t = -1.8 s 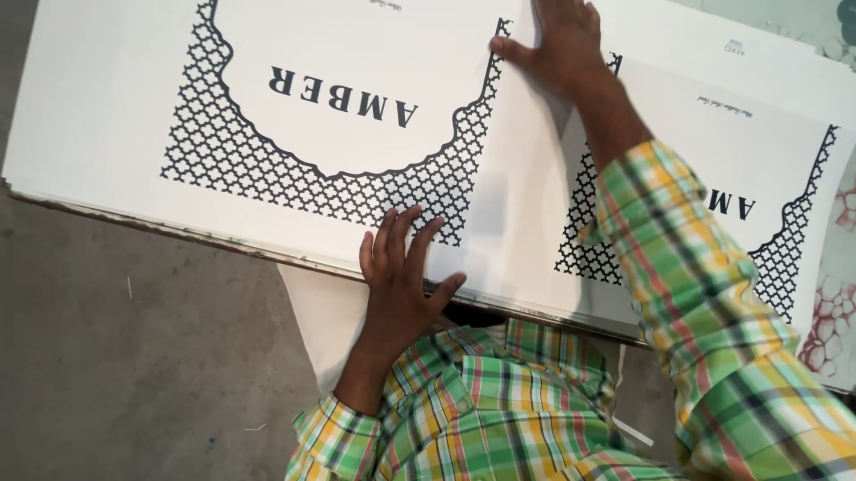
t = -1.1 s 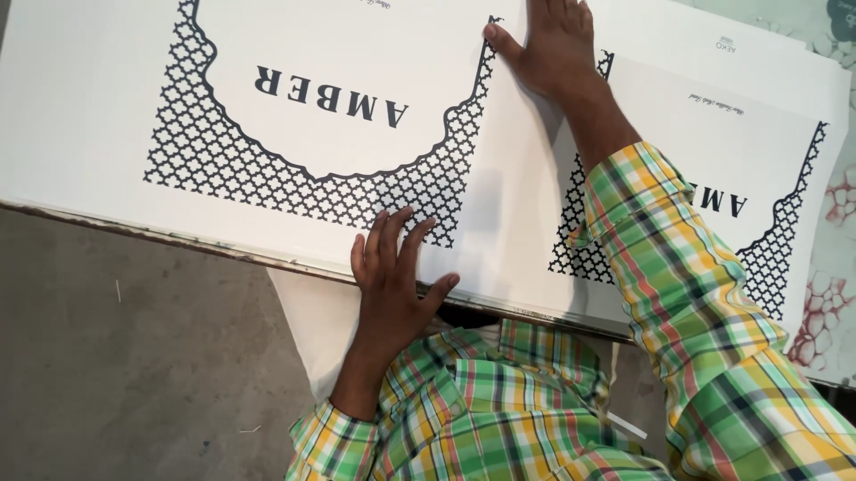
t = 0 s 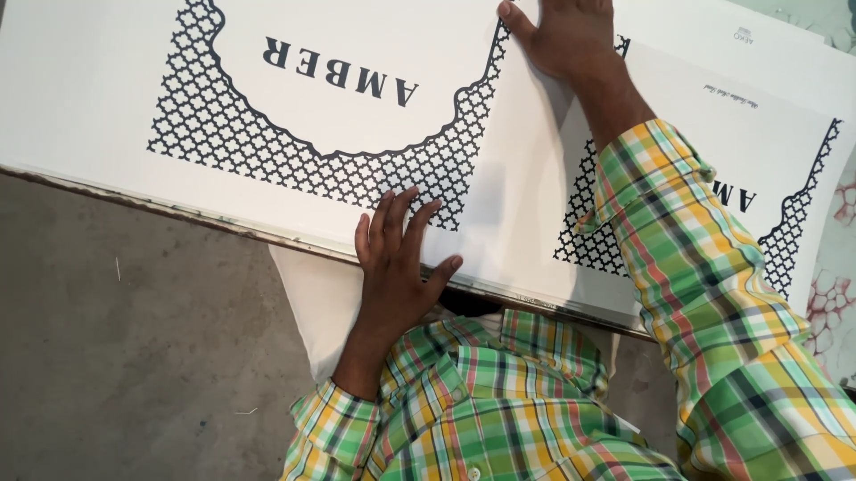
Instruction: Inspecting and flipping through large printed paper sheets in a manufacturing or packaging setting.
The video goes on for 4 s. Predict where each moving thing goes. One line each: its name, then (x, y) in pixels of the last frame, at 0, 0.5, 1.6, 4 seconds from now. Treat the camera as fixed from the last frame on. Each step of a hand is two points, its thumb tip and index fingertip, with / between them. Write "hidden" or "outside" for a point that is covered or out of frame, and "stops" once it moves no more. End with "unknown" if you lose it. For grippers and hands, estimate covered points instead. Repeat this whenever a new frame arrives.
left hand: (458, 261)/(435, 207) (459, 265)/(436, 210) (458, 294)/(430, 213) (382, 209)/(384, 212)

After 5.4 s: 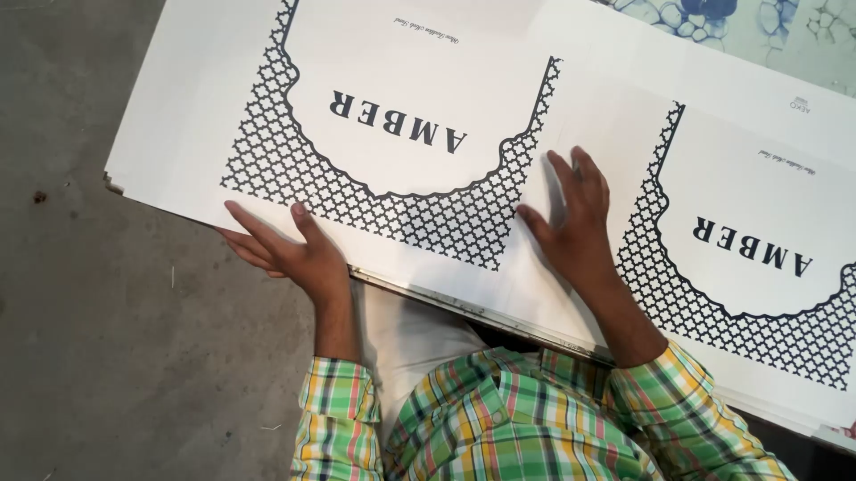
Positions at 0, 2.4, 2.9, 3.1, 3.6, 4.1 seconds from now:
white AMBER printed sheet: hidden hidden hidden hidden (809, 201) (702, 167)
left hand: (297, 203)/(230, 207) (428, 241)/(427, 236) (437, 235)/(437, 231) (432, 237)/(436, 232) (652, 365)/(645, 300) (559, 265)/(560, 233)

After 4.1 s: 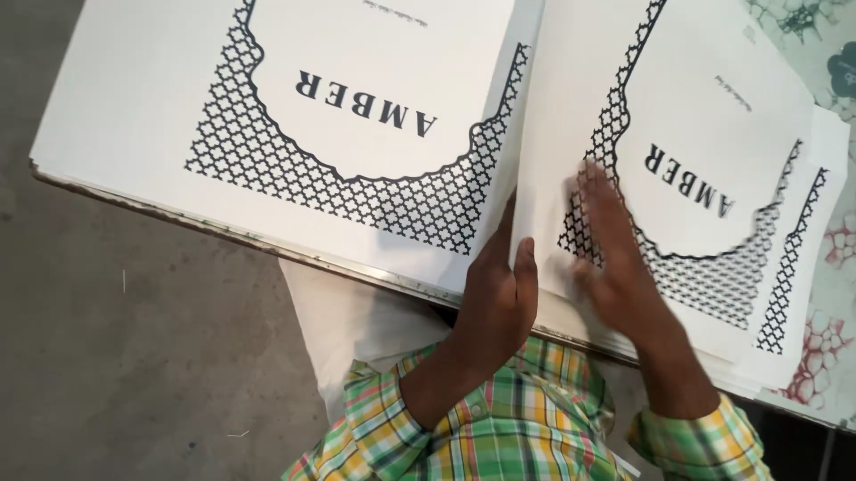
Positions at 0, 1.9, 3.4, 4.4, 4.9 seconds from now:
white AMBER printed sheet: (669, 147) (647, 182) (676, 197) (687, 194) (691, 200)
left hand: (530, 244)/(530, 212) (474, 301)/(481, 327) (484, 310)/(490, 265) stops
right hand: (566, 255)/(624, 176) (650, 131)/(658, 123) (598, 26)/(613, 39) (571, 54)/(585, 27) (529, 81)/(556, 34)

